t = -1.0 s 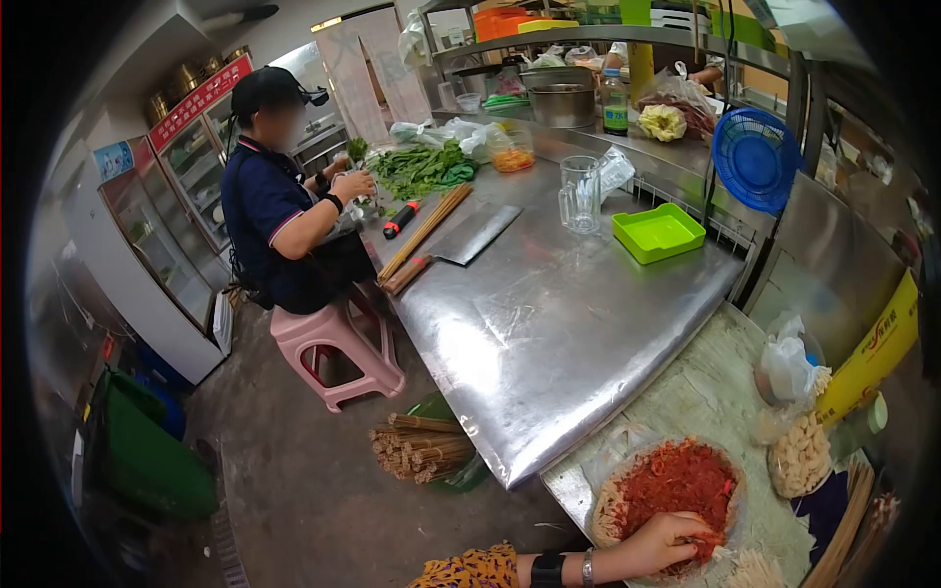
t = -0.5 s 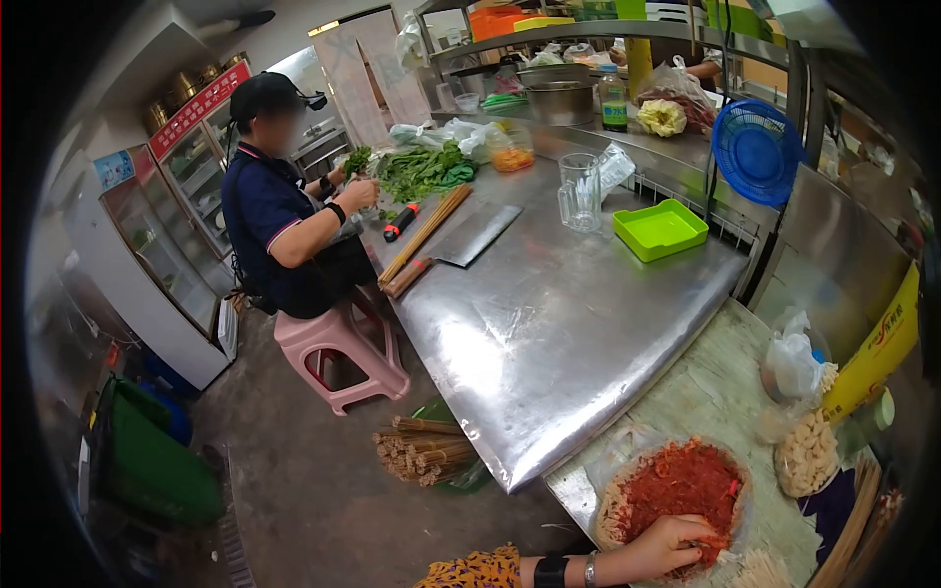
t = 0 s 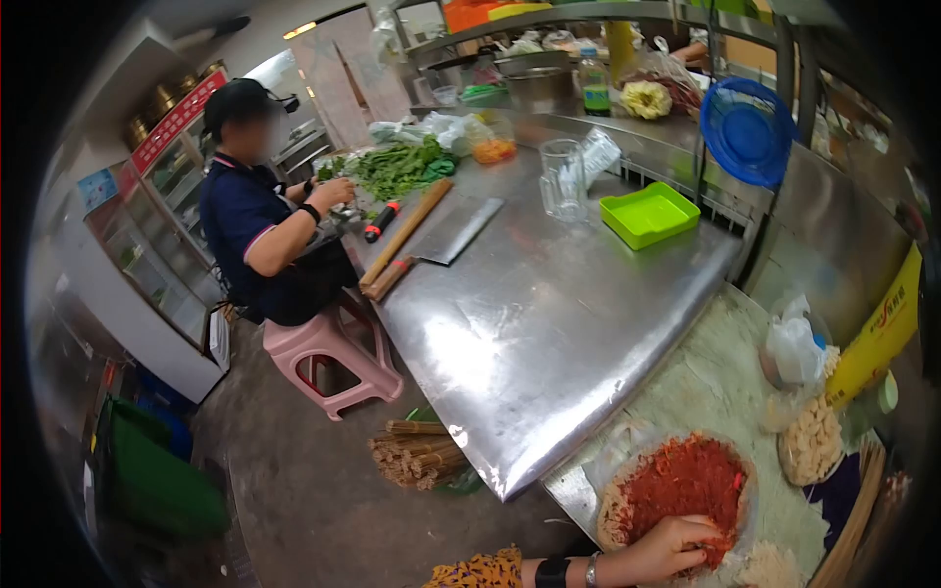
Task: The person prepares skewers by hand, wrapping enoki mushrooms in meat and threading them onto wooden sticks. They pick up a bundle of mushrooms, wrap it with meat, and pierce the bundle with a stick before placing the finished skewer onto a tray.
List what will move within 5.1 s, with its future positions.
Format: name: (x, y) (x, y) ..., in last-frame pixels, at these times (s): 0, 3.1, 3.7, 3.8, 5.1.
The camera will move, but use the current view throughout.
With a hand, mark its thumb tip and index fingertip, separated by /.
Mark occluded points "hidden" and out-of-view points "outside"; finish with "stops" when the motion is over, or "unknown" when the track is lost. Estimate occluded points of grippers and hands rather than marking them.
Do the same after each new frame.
left hand: (704, 555)/(721, 542) (698, 553)/(720, 535) (702, 546)/(716, 537) (698, 548)/(715, 538) (699, 535)/(718, 520)

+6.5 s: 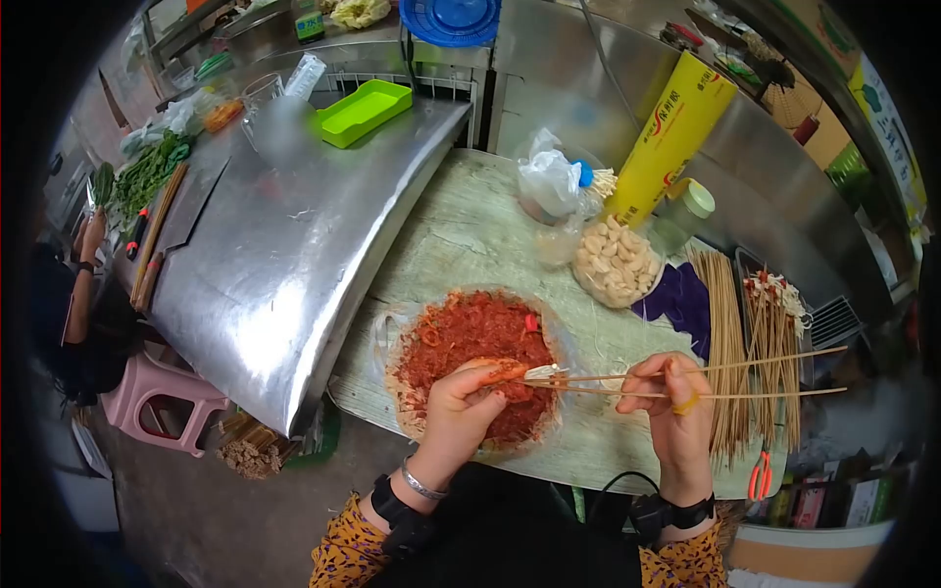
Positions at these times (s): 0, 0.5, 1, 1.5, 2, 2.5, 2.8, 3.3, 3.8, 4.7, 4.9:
meat-wrapped enoki bundle: (516, 376) (516, 373) (504, 367) (506, 364) (506, 363) (495, 355) (495, 357) (504, 347) (789, 256) hidden hidden
pair of wooden skewers: (688, 379) (695, 394) (668, 407) (666, 407) (675, 419) (603, 482) (590, 491) (615, 497) (804, 351) hidden hidden
left hand: (506, 395)/(519, 368) (502, 392)/(511, 361) (492, 381)/(498, 354) (491, 382)/(498, 354) (496, 384)/(498, 354) (485, 379)/(484, 351) (486, 378)/(485, 350) (485, 378)/(489, 351) (462, 373)/(460, 337) (478, 373)/(484, 346) (480, 374)/(486, 347)
right hand: (679, 358)/(644, 369) (675, 370)/(641, 377) (667, 389)/(633, 386) (661, 389)/(630, 386) (651, 407)/(617, 406) (576, 464)/(568, 451) (558, 462)/(555, 446) (547, 427)/(541, 407) (814, 368)/(805, 348) (692, 366)/(688, 360) (671, 377)/(670, 366)

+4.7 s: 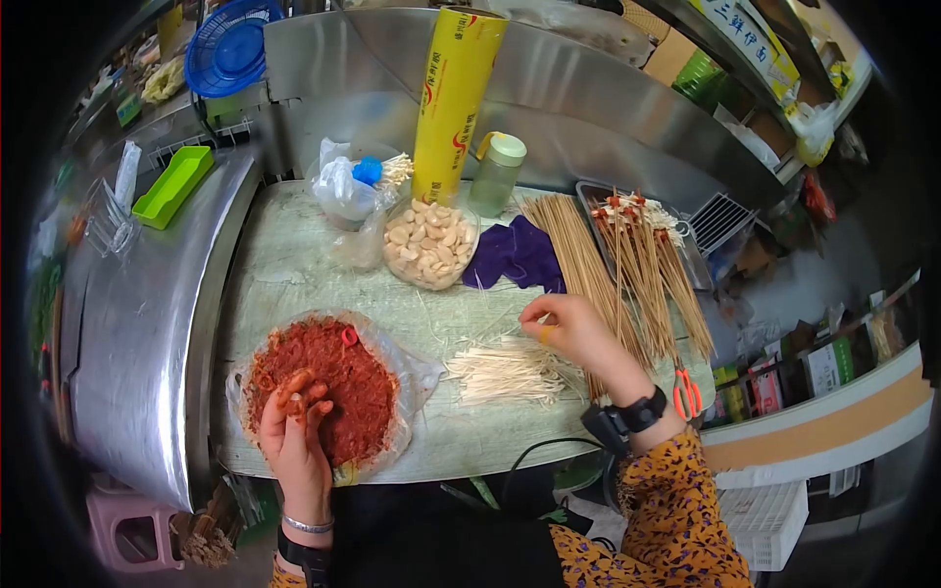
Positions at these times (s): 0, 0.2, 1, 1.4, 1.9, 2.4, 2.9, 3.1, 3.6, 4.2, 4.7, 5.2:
small bunch of enoki mushrooms: hidden hidden hidden (554, 302) (505, 333) (522, 320) hidden hidden hidden (513, 335) (459, 365) (440, 388)
left hand: (292, 406)/(294, 379) (294, 406)/(296, 379) (303, 408)/(301, 382) (302, 404)/(305, 386) (305, 406)/(305, 386) (304, 406)/(305, 384) (317, 413)/(309, 379) (324, 410)/(317, 376) (332, 411)/(326, 376) (326, 413)/(319, 379) (343, 417)/(344, 383) (408, 415)/(412, 389)
right hand: (533, 322)/(528, 317) (522, 338)/(517, 328) (523, 333)/(528, 319) (554, 277)/(552, 270) (503, 317)/(500, 312) (506, 306)/(513, 299) (473, 335)/(475, 330) (471, 341)/(467, 336) (496, 311)/(483, 297) (551, 300)/(550, 290) (470, 353)/(474, 348) (436, 402)/(437, 390)

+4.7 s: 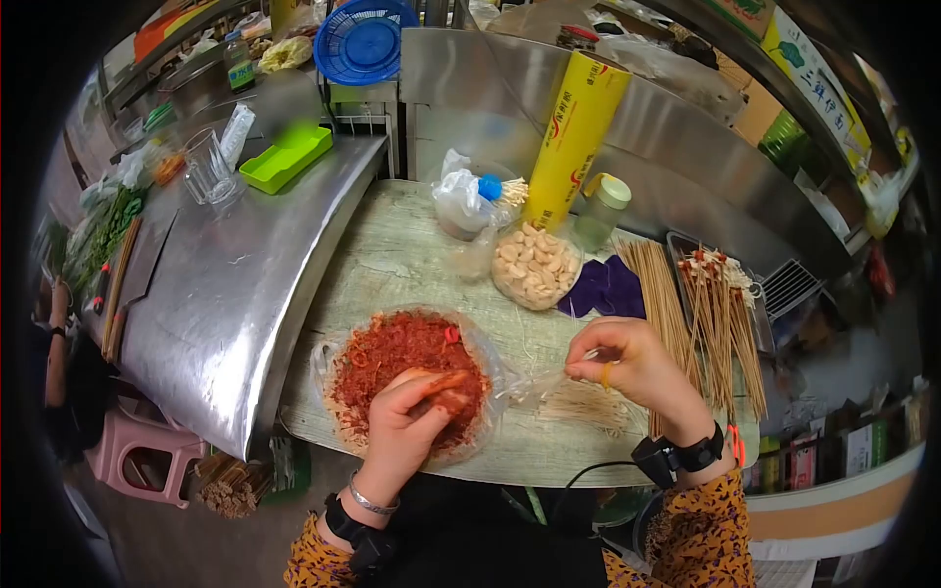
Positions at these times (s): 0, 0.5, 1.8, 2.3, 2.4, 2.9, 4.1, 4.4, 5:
small bunch of enoki mushrooms: (563, 375) (544, 391) (560, 412) (533, 407) (529, 409) (534, 411) hidden hidden (544, 438)
left hand: (445, 402)/(455, 372) (507, 411)/(515, 389) (518, 434)/(523, 412) (497, 435)/(494, 415) (492, 435)/(490, 415) (461, 430)/(463, 401) (416, 372)/(411, 362) (424, 381)/(421, 370) (404, 385)/(416, 369)
right hand: (575, 366)/(579, 362) (540, 402)/(545, 391) (540, 427)/(548, 411) (522, 411)/(521, 404) (517, 408)/(514, 404) (524, 419)/(533, 411) unknown

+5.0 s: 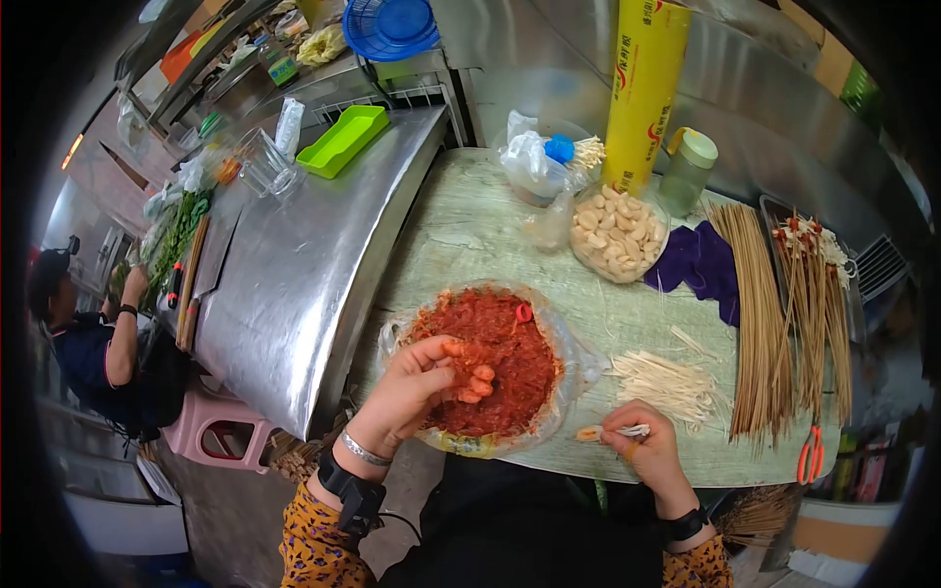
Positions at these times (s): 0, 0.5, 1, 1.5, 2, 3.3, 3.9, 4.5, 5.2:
small bunch of enoki mushrooms: (615, 432) (593, 430) (521, 404) (525, 370) (524, 370) (505, 353) (510, 351) (481, 335) (501, 338)
slice of marinated red meat: (469, 372) (467, 380) (490, 401) (490, 376) (488, 373) (474, 364) (481, 366) (459, 359) (477, 360)
pair of wooden skewers: hidden hidden hidden hidden hidden (666, 381) (674, 370) (642, 387) (584, 484)
left hand: (460, 373)/(474, 356) (468, 373)/(483, 372) (487, 409)/(503, 391) (483, 384)/(491, 365) (482, 385)/(491, 362) (466, 374)/(476, 348) (471, 379)/(485, 347) (455, 364)/(460, 342) (471, 375)/(473, 345)
right hand: (604, 439)/(611, 434) (586, 437)/(590, 427) (515, 411)/(515, 399) (744, 308)/(750, 301) (759, 320)/(768, 324) (599, 371)/(573, 375) (606, 348)/(584, 354) (620, 366)/(594, 363) (539, 446)/(533, 431)

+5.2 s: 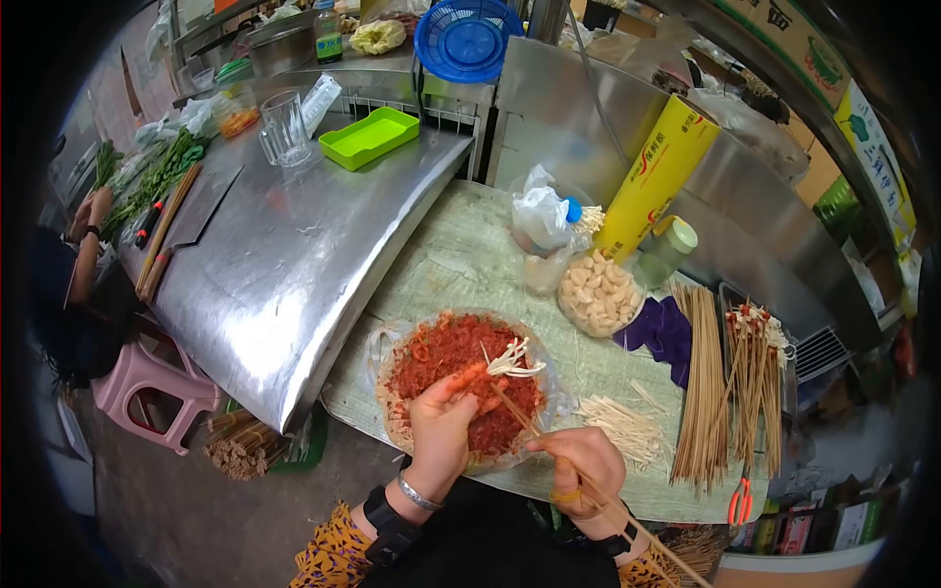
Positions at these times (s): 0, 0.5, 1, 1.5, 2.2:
small bunch of enoki mushrooms: (507, 363) (504, 354) (748, 278) hidden hidden
slice of marinated red meat: (481, 379) (475, 370) (734, 275) hidden hidden
pair of wooden skewers: (594, 487) (575, 471) (762, 370) (753, 385) hidden
left hand: (474, 392)/(479, 366) (464, 386)/(464, 358) (434, 382)/(429, 340) (440, 382)/(436, 345) (438, 381)/(444, 354)
right hand: (558, 454)/(550, 443) (532, 438)/(530, 424) (770, 385)/(763, 369) (746, 365)/(737, 361) (756, 400)/(732, 387)

